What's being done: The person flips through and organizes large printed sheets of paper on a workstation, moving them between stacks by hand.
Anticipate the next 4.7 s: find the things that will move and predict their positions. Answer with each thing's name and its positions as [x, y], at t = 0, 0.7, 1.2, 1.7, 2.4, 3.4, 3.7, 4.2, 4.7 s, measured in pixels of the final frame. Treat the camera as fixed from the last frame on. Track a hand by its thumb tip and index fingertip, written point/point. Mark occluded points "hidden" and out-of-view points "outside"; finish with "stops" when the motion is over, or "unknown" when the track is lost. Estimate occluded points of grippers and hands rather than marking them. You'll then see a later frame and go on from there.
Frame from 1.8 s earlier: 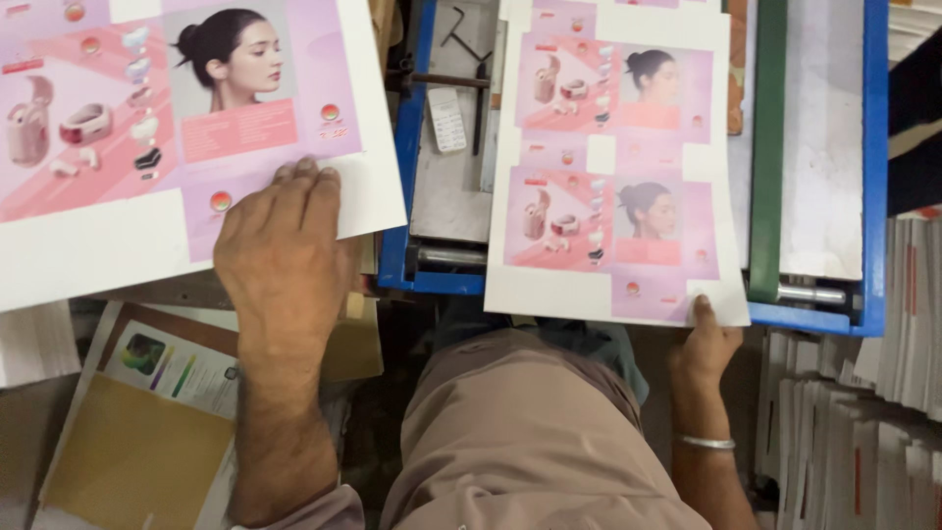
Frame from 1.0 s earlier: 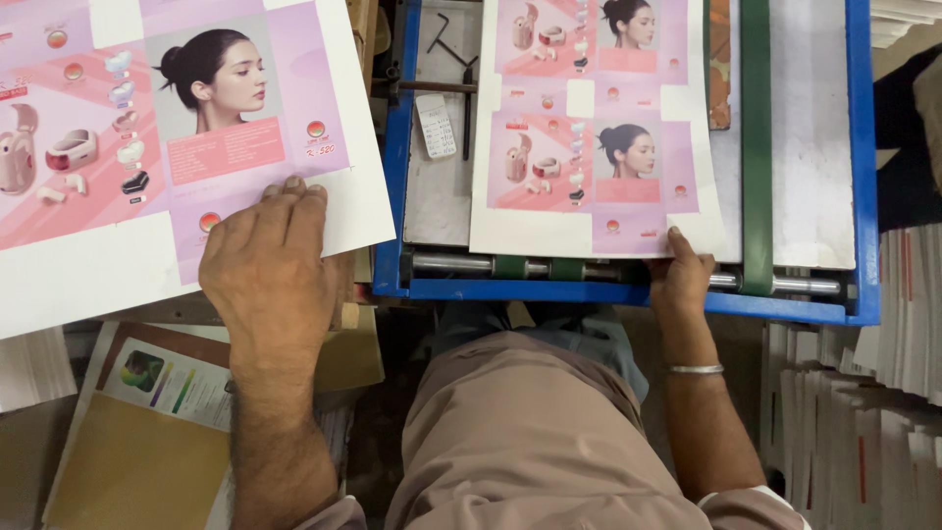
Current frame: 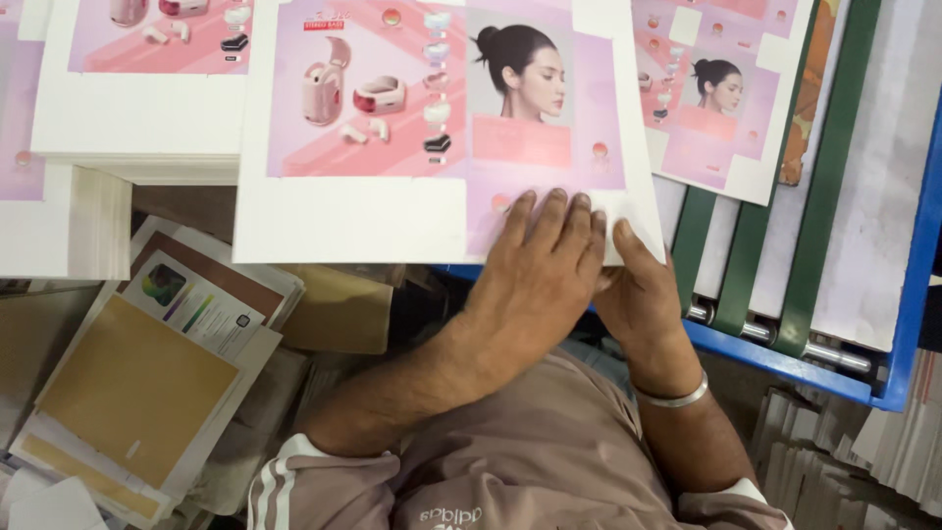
pink printed packaging sheet: [449, 81] [699, 147] [667, 179] [670, 160] [681, 97] [800, 47] [800, 47] hidden hidden
pink printed packaging sheet: [147, 52] [243, 26] [272, 25] [282, 28] [285, 24] [473, 76] [619, 103] [670, 165] [667, 144]
pink printed packaging sheet: hidden hidden hidden hidden hidden [200, 10] [200, 10] [278, 20] [281, 16]
left hand: [604, 275]/[597, 205] [427, 122]/[390, 83] [391, 152]/[395, 153] [398, 167]/[391, 139] [401, 181]/[394, 143] [568, 303]/[562, 217] [447, 206]/[418, 126] [391, 173]/[402, 145] [398, 165]/[395, 149]
right hand: [624, 223]/[599, 188] [772, 286]/[791, 291] [725, 333]/[735, 318] [726, 311]/[739, 300] [727, 244]/[711, 243] [607, 235]/[597, 203] [728, 233]/[743, 209] [720, 319]/[731, 305] [718, 292]/[726, 280]

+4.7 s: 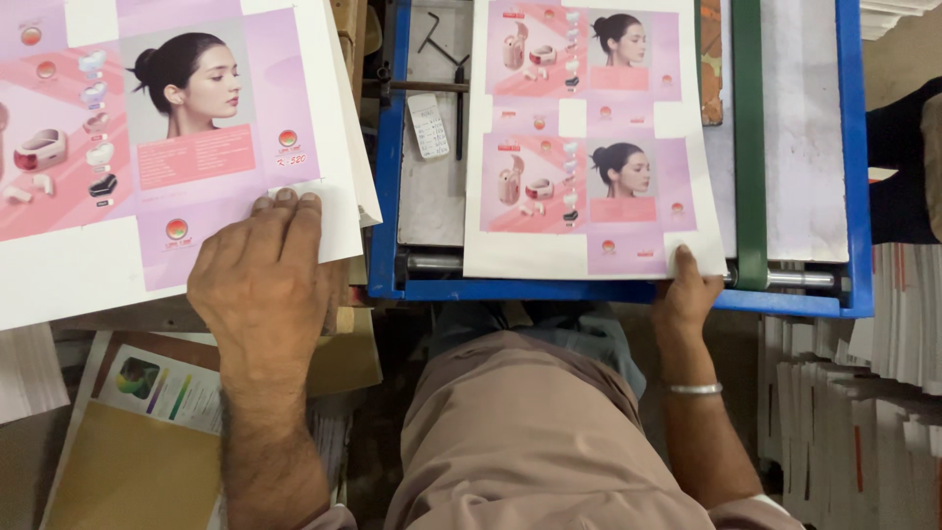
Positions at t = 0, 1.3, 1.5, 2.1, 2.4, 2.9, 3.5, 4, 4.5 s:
pink printed packaging sheet: [589, 121] [598, 51] [598, 51] hidden hidden hidden hidden hidden hidden
pink printed packaging sheet: [144, 118] [309, 149] [355, 149] [601, 95] [593, 156] [590, 128] [586, 74] [593, 49] [593, 49]
pink printed packaging sheet: hidden [53, 133] [53, 133] [122, 118] [135, 120] [143, 120] [137, 122] [139, 112] [332, 134]
left hand: [314, 221]/[305, 207] [529, 295]/[518, 228] [479, 312]/[444, 235] [303, 228]/[286, 188] [297, 232]/[288, 207] [298, 231]/[291, 212] [309, 255]/[293, 209] [232, 226]/[226, 189] [512, 312]/[480, 238]
right hand: [683, 247]/[690, 233] [539, 247]/[507, 224] [585, 208]/[572, 191] [714, 225]/[725, 209] [698, 295]/[704, 277] [694, 252]/[700, 236] [679, 199]/[665, 203] [636, 213]/[620, 205] [546, 225]/[536, 193]

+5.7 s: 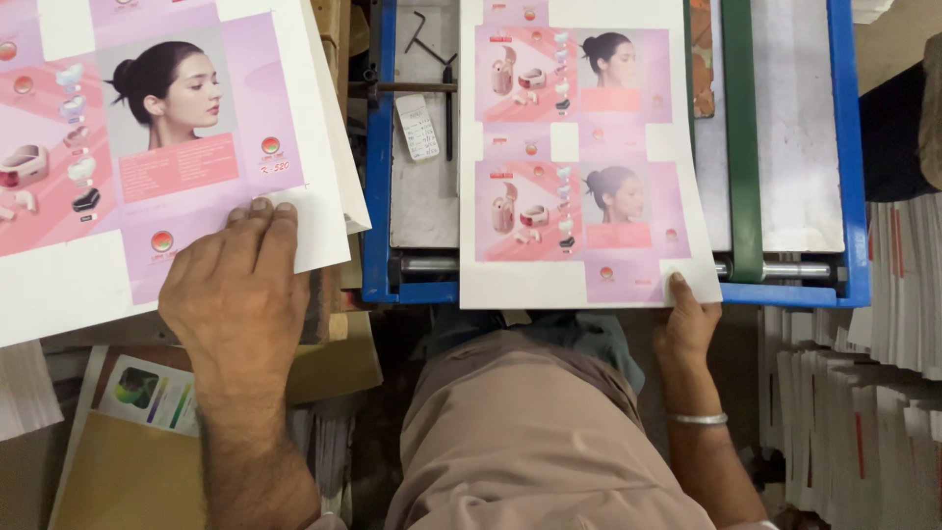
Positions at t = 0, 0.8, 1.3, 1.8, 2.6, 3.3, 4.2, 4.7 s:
pink printed packaging sheet: [580, 144] [574, 74] [568, 57] [568, 57] hidden hidden hidden hidden
pink printed packaging sheet: [132, 132] [129, 137] [217, 168] [478, 111] [582, 167] [580, 95] [568, 52] [568, 52]
pink printed packaging sheet: hidden hidden outside outside [119, 128] [120, 130] [103, 115] [289, 154]
left hand: [286, 235]/[282, 217] [304, 270]/[290, 217] [439, 271]/[433, 215] [374, 265]/[317, 199] [293, 240]/[288, 213] [300, 243]/[296, 212] [195, 221]/[187, 193] [503, 314]/[469, 239]
right hand: [675, 278]/[684, 261] [669, 202]/[657, 205] [560, 257]/[527, 224] [654, 197]/[656, 174] [691, 307]/[696, 291] [687, 212]/[698, 208] [620, 210]/[609, 199] [550, 222]/[541, 192]

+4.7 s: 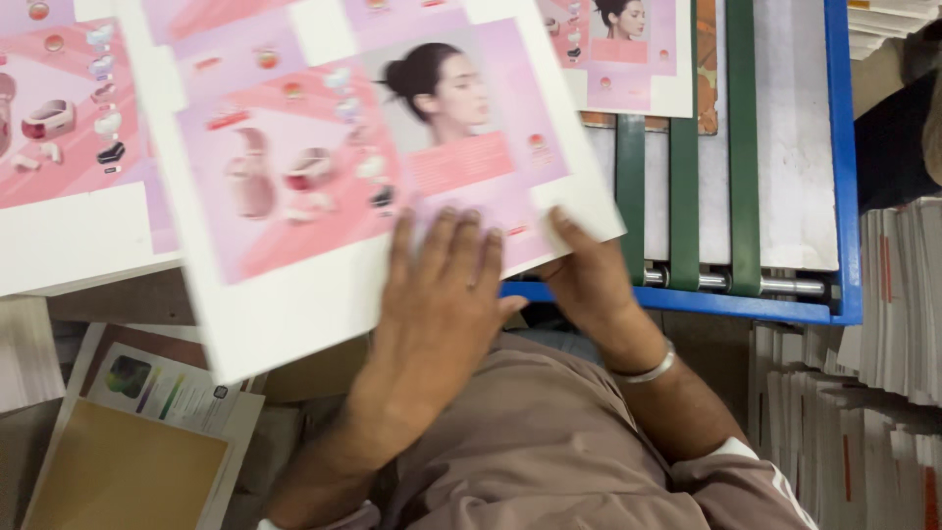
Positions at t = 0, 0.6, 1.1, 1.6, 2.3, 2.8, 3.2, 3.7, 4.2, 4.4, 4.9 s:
pink printed packaging sheet: [361, 125] [608, 96] [592, 150] [594, 88] [618, 44] [618, 44] hidden hidden hidden hidden hidden
pink printed packaging sheet: [71, 115] [145, 91] [160, 97] [157, 98] [173, 97] [417, 111] [599, 84] [592, 166] [592, 123] [590, 104] [590, 67]
pink printed packaging sheet: hidden hidden hidden hidden hidden [101, 112] [136, 94] [159, 98] [157, 99] [153, 102] [140, 97]
left hand: [519, 305]/[491, 229] [315, 219]/[312, 178] [310, 217]/[310, 193] [323, 223]/[318, 191] [336, 220]/[336, 163] [462, 303]/[431, 233] [304, 215]/[296, 166] [302, 216]/[304, 195] [304, 219]/[304, 195] [303, 225]/[304, 193] [295, 247]/[293, 193]
right hand: [562, 219]/[552, 190] [694, 219]/[709, 200] [667, 289]/[676, 274] [663, 219]/[671, 217] [603, 230]/[582, 210] [610, 207]/[599, 192] [701, 212]/[710, 197] [676, 311]/[681, 294] [674, 258]/[677, 245] [670, 230]/[677, 222] [663, 223]/[652, 220]

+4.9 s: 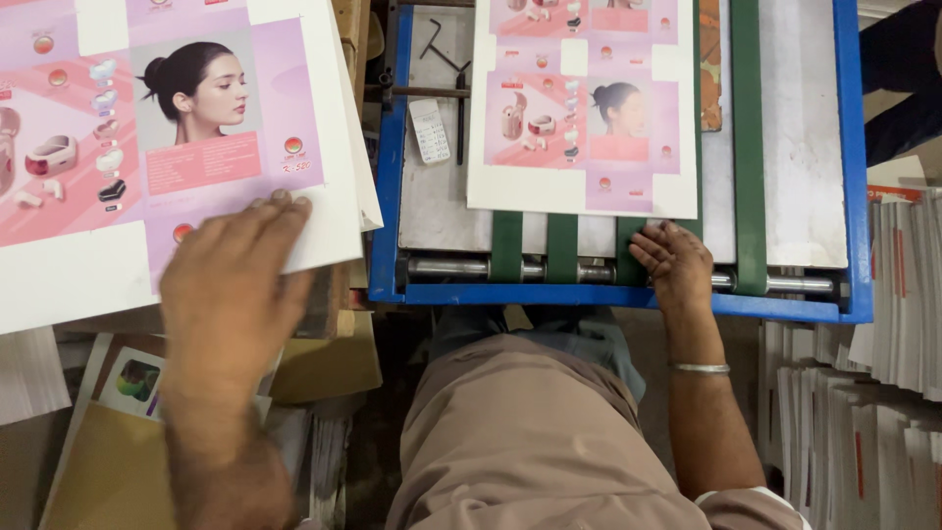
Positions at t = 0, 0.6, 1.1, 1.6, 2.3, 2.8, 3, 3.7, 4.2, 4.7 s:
pink printed packaging sheet: [147, 121] [314, 155] [568, 93] [592, 160] [603, 124] [610, 84] [607, 51] [607, 51] [607, 51] hidden
pink printed packaging sheet: hidden [61, 141] [144, 112] [152, 119] [161, 119] [166, 125] [163, 119] [197, 125] [473, 117] [594, 145]
left hand: [300, 259]/[297, 207] [531, 315]/[509, 242] [318, 224]/[301, 168] [309, 230]/[308, 196] [317, 223]/[310, 204] [326, 238]/[317, 203] [309, 257]/[294, 206] [360, 236]/[349, 193] [405, 273]/[367, 211] [306, 228]/[302, 197]
right hand: [675, 226]/[663, 223] [543, 244]/[517, 223] [700, 211]/[710, 196] [693, 296]/[697, 280] [686, 251]/[690, 240] [680, 221]/[668, 223] [677, 231]/[666, 228] [549, 249]/[521, 218] [647, 201]/[649, 177] [691, 276]/[704, 257]

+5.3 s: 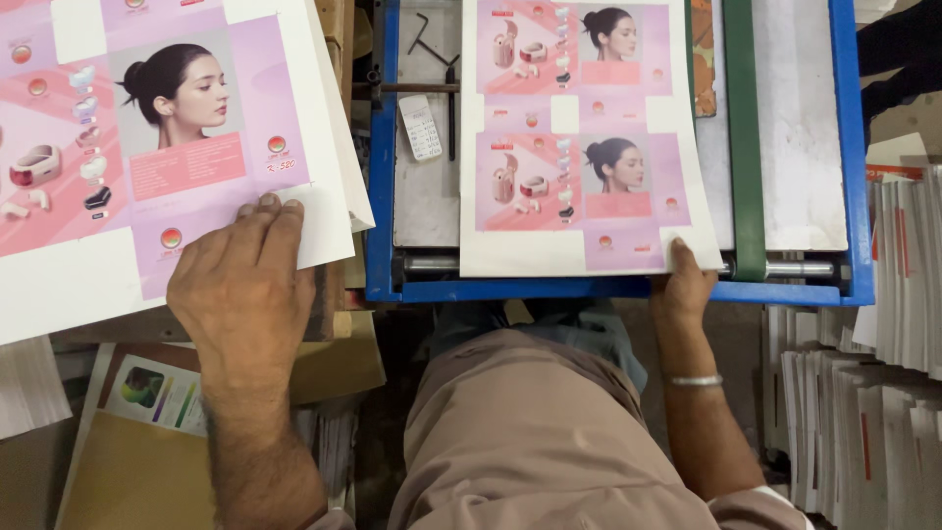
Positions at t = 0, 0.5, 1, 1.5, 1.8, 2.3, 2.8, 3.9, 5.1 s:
pink printed packaging sheet: [581, 118] [572, 67] [572, 67] [572, 67] hidden hidden hidden hidden hidden
pink printed packaging sheet: [138, 130] [132, 137] [166, 133] [428, 119] [588, 88] [584, 168] [595, 119] [591, 34] [591, 34]
pink printed packaging sheet: hidden hidden hidden [116, 124] [117, 117] [131, 128] [141, 123] [131, 127] [354, 137]
left hand: [294, 238]/[288, 213] [309, 253]/[293, 207] [346, 234]/[340, 181] [430, 284]/[395, 219] [291, 228]/[269, 173] [282, 235]/[277, 209] [284, 233]/[280, 209] [305, 244]/[290, 197] [479, 310]/[450, 238]
right hand: [678, 239]/[686, 223] [669, 217]/[659, 217] [569, 242]/[543, 222] [628, 204]/[623, 182] [702, 203]/[716, 185] [683, 307]/[688, 293] [684, 246]/[688, 232] [665, 247]/[652, 240] [578, 201]/[568, 179]

